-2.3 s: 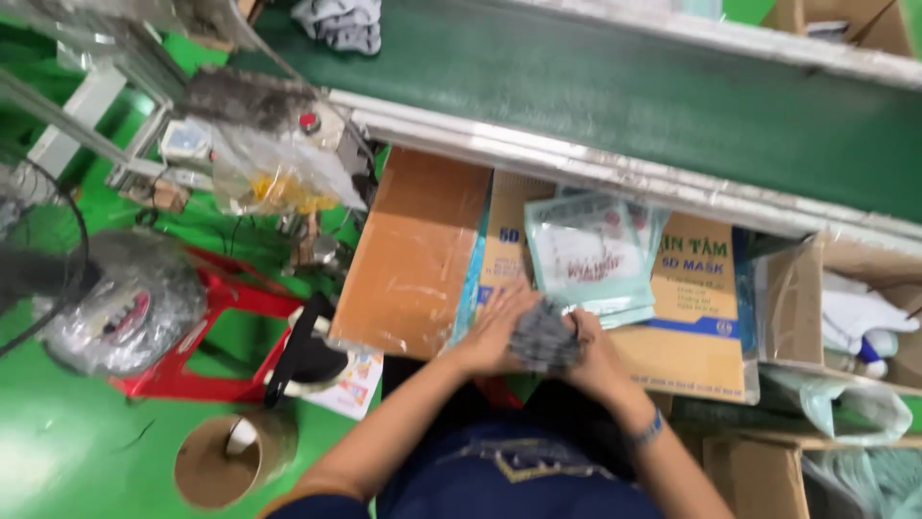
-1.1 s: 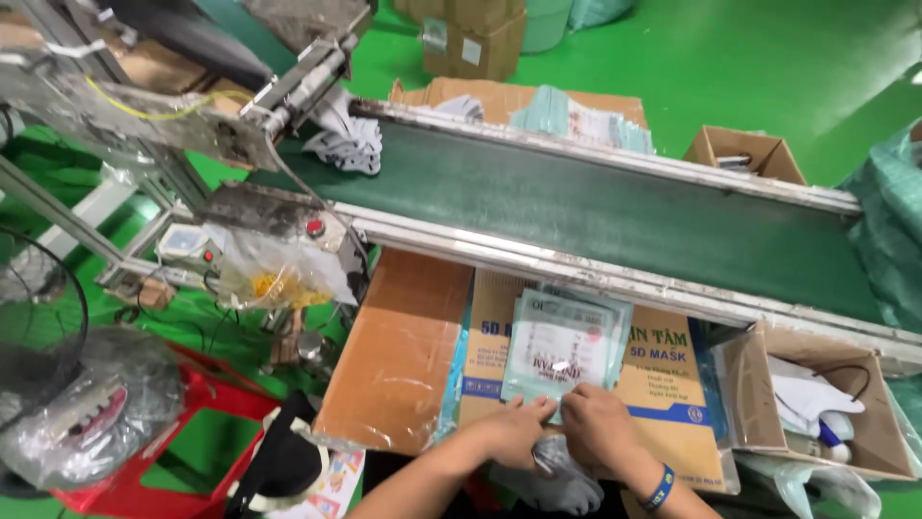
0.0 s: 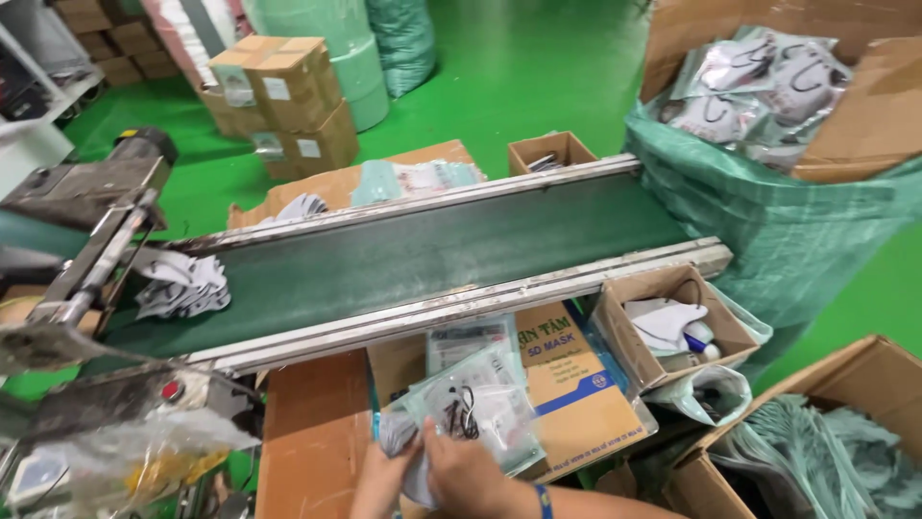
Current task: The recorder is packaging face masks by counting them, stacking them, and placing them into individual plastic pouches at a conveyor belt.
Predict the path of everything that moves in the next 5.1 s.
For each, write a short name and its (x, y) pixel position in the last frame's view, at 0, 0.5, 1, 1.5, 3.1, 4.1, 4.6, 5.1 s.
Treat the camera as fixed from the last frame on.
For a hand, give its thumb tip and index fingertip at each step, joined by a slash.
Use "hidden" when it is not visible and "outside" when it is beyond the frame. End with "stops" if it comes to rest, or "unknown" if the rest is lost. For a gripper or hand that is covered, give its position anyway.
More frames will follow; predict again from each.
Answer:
stack of grey masks: (429, 440) (488, 461) (492, 498) (502, 518) hidden hidden hidden hidden
stack of grey masks: (183, 285) (183, 285) (183, 285) (183, 285) (295, 238) (436, 438) (444, 432) (400, 443)
printed plastic mask pouch: (470, 411) (481, 461) (491, 492) (501, 511) hidden hidden hidden hidden
right hand: (436, 466)/(432, 419) (471, 484)/(452, 449) (499, 500)/(490, 492) (515, 477)/(508, 473) (539, 381)/(534, 375) (460, 466)/(450, 454) (467, 445)/(457, 433) (420, 465)/(411, 399)

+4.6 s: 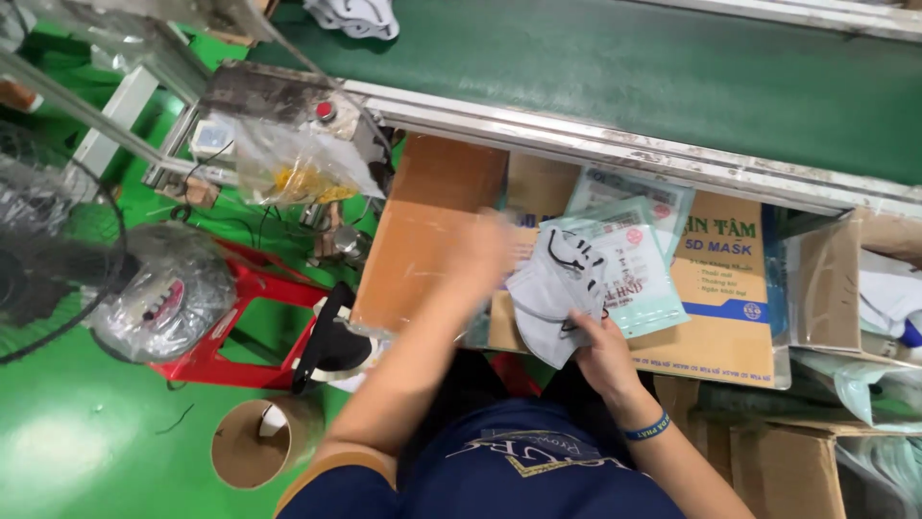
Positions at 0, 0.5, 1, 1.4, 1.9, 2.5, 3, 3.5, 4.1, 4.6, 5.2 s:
stack of grey masks: (558, 293) (502, 295) (490, 292) (490, 305) (527, 292) (571, 368) (560, 390) (519, 333) (582, 295) (699, 433) (913, 324)
printed plastic mask pouch: (625, 270) (625, 270) (625, 270) (625, 270) (625, 270) (594, 263) (606, 262) (600, 283) (610, 285) (693, 421) (853, 317)
left hand: (517, 243)/(510, 236) (507, 320)/(509, 235) (496, 315)/(487, 262) (495, 324)/(483, 267) (503, 346)/(492, 266) (543, 370)/(561, 309) (547, 393)/(577, 336) (516, 335)/(533, 315) (544, 316)/(565, 302) (576, 369)/(578, 345) (635, 277)/(655, 258)
right hand: (574, 314)/(567, 297) (529, 315)/(543, 250) (514, 310)/(530, 253) (527, 323)/(520, 276) (526, 333)/(518, 313) (607, 326)/(604, 311) (587, 312)/(571, 289) (586, 311)/(575, 295) (549, 337)/(552, 301) (623, 371)/(617, 355) (800, 302)/(795, 284)

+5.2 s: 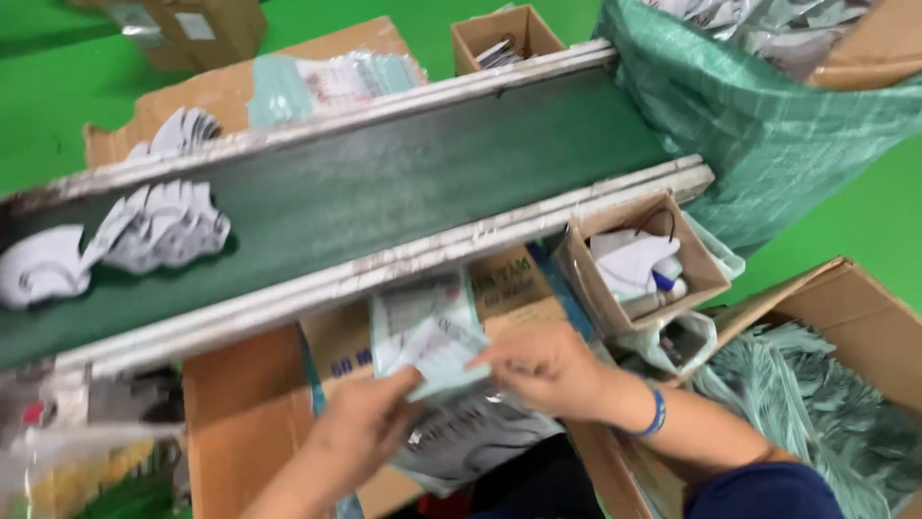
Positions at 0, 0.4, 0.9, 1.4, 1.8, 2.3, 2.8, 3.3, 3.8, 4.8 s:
stack of grey masks: (473, 437) (571, 44) (614, 2) hidden hidden hidden hidden hidden hidden hidden
stack of grey masks: (161, 226) (161, 226) (161, 226) (161, 226) (161, 226) (161, 226) (161, 226) (305, 248) (378, 328) (390, 427)
printed plastic mask pouch: (468, 428) (582, 17) outside hidden hidden hidden hidden hidden hidden hidden
green cardboard-lined sack: (771, 101) (796, 49) (718, 9) outside outside outside hidden hidden hidden hidden
left hand: (409, 408)/(416, 380) (542, 38)/(541, 29) (635, 70)/(649, 29) (654, 64)/(651, 55) (612, 47)/(603, 45) (554, 21)/(542, 9) (489, 212)/(473, 175) (318, 255)/(313, 232) (386, 359)/(317, 324) (392, 443)/(364, 417)
right hand: (508, 365)/(495, 357) (676, 151)/(700, 124) (621, 188)/(619, 184) (637, 102)/(641, 97) (645, 107)/(651, 104) (652, 94)/(661, 69) (604, 216)/(594, 190) (602, 339)/(593, 327) (418, 361)/(401, 338) (413, 446)/(383, 408)

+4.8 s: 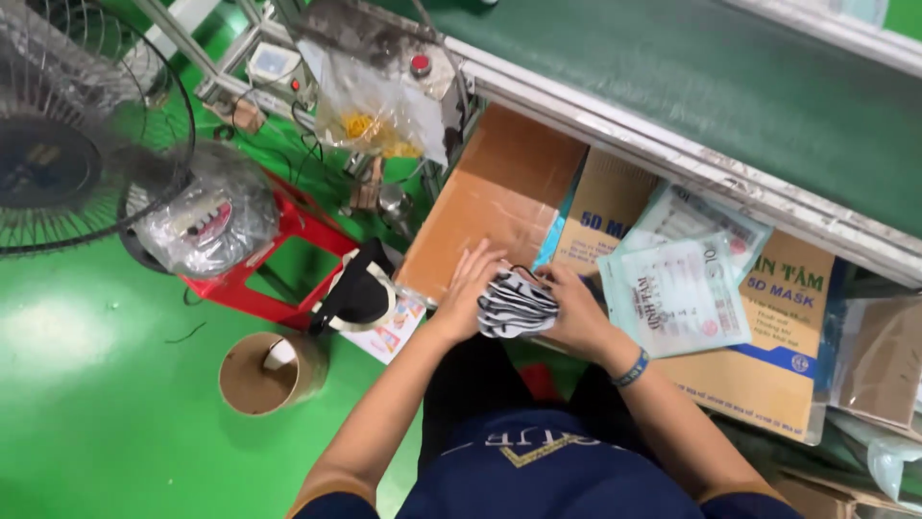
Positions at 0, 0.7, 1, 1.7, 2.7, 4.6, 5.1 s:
stack of grey masks: (516, 301) (512, 300) (588, 385) (583, 314) (633, 407) hidden hidden
printed plastic mask pouch: (674, 296) (676, 299) (672, 278) (732, 306) (649, 404) hidden hidden
left hand: (503, 310)/(505, 274) (506, 310)/(520, 263) (570, 374)/(576, 361) (579, 308)/(594, 283) (622, 375)/(621, 354) unknown
right hand: (523, 332)/(529, 286) (608, 324)/(623, 306) (634, 316)/(636, 304) (636, 314)/(636, 286) (652, 370)/(641, 360) outside unknown

